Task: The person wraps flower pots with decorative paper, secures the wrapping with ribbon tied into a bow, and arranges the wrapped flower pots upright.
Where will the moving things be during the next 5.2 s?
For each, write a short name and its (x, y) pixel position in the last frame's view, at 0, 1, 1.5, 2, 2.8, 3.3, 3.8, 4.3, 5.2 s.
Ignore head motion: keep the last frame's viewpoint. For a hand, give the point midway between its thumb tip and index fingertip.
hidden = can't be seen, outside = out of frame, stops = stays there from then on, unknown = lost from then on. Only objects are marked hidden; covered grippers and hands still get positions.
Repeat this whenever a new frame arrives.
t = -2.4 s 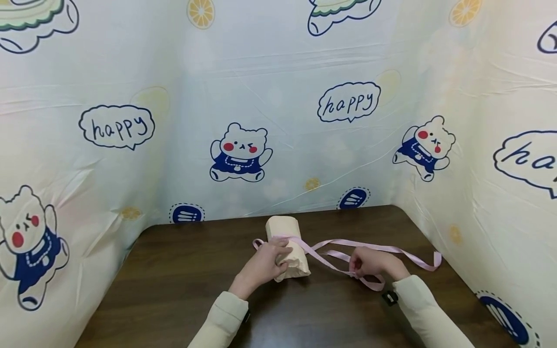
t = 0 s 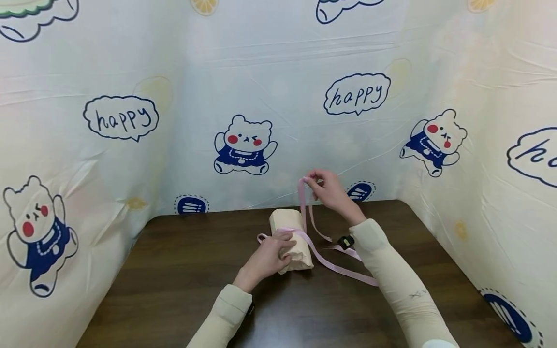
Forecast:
pink satin ribbon: (304, 232) (289, 236) (265, 238) (293, 231) stops
right hand: (296, 181) (213, 198) (199, 217) (236, 215) (281, 229) (275, 222) (312, 262) (338, 260) (295, 235)

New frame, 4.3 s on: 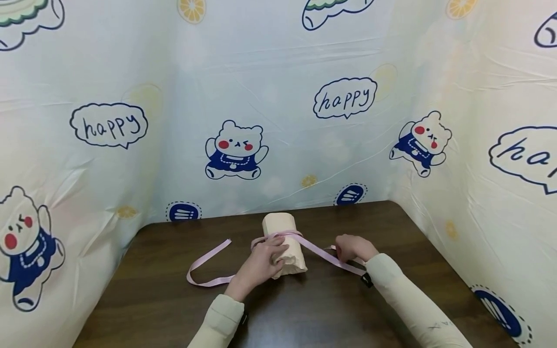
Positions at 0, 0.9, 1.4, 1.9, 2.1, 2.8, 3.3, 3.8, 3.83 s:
left hand: (278, 255) (281, 252) (280, 252) (276, 245) (268, 238) (257, 236) (262, 242) stops
right hand: (331, 262) (289, 238) (288, 240) (287, 240) (287, 240) (291, 239) (289, 243) (294, 247) (294, 247)

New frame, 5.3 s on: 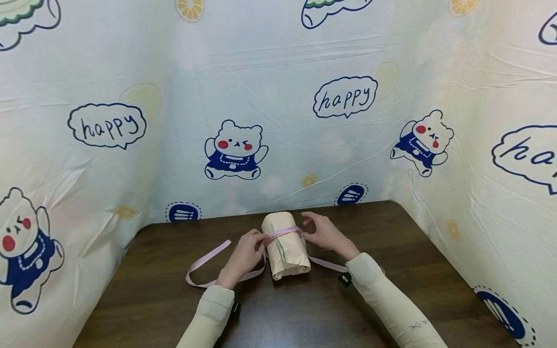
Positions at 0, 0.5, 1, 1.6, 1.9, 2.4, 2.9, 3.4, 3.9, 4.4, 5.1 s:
right hand: (293, 228) (292, 235) (292, 233) (284, 236) (286, 234) (288, 237) (287, 238) (287, 235) (291, 233) (291, 229) (291, 227)

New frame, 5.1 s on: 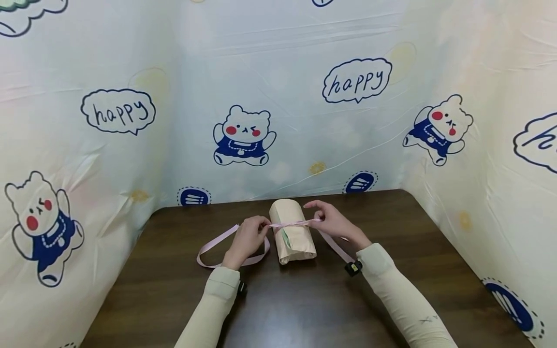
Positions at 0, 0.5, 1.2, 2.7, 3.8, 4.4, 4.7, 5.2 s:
right hand: (298, 216) (315, 216) (340, 212) (350, 218) (373, 234) (302, 227) (304, 222) (310, 235)

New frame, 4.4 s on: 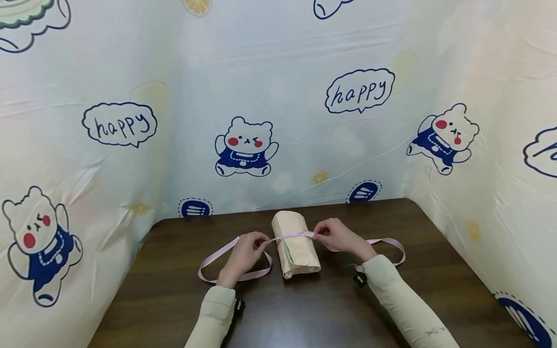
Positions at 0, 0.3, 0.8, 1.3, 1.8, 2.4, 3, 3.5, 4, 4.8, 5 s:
left hand: (262, 244) (261, 245) (258, 244) (259, 240) (257, 245) (253, 250) (249, 241) (249, 251) (248, 227) (275, 210) (279, 214)
right hand: (305, 238) (307, 233) (314, 246) (320, 251) (325, 249) (318, 248) (320, 247) (319, 246) (317, 245) (311, 242) (310, 242)

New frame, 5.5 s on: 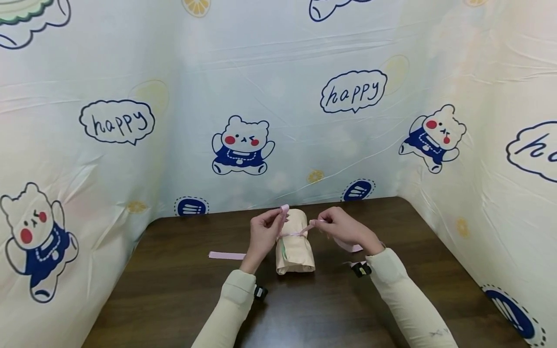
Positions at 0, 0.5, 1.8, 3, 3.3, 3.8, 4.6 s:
left hand: (277, 212) (284, 222) (279, 227) (281, 219) (280, 219) stops
right hand: (309, 229) (294, 215) (288, 239) (282, 230) (285, 229) (286, 229) (285, 225)

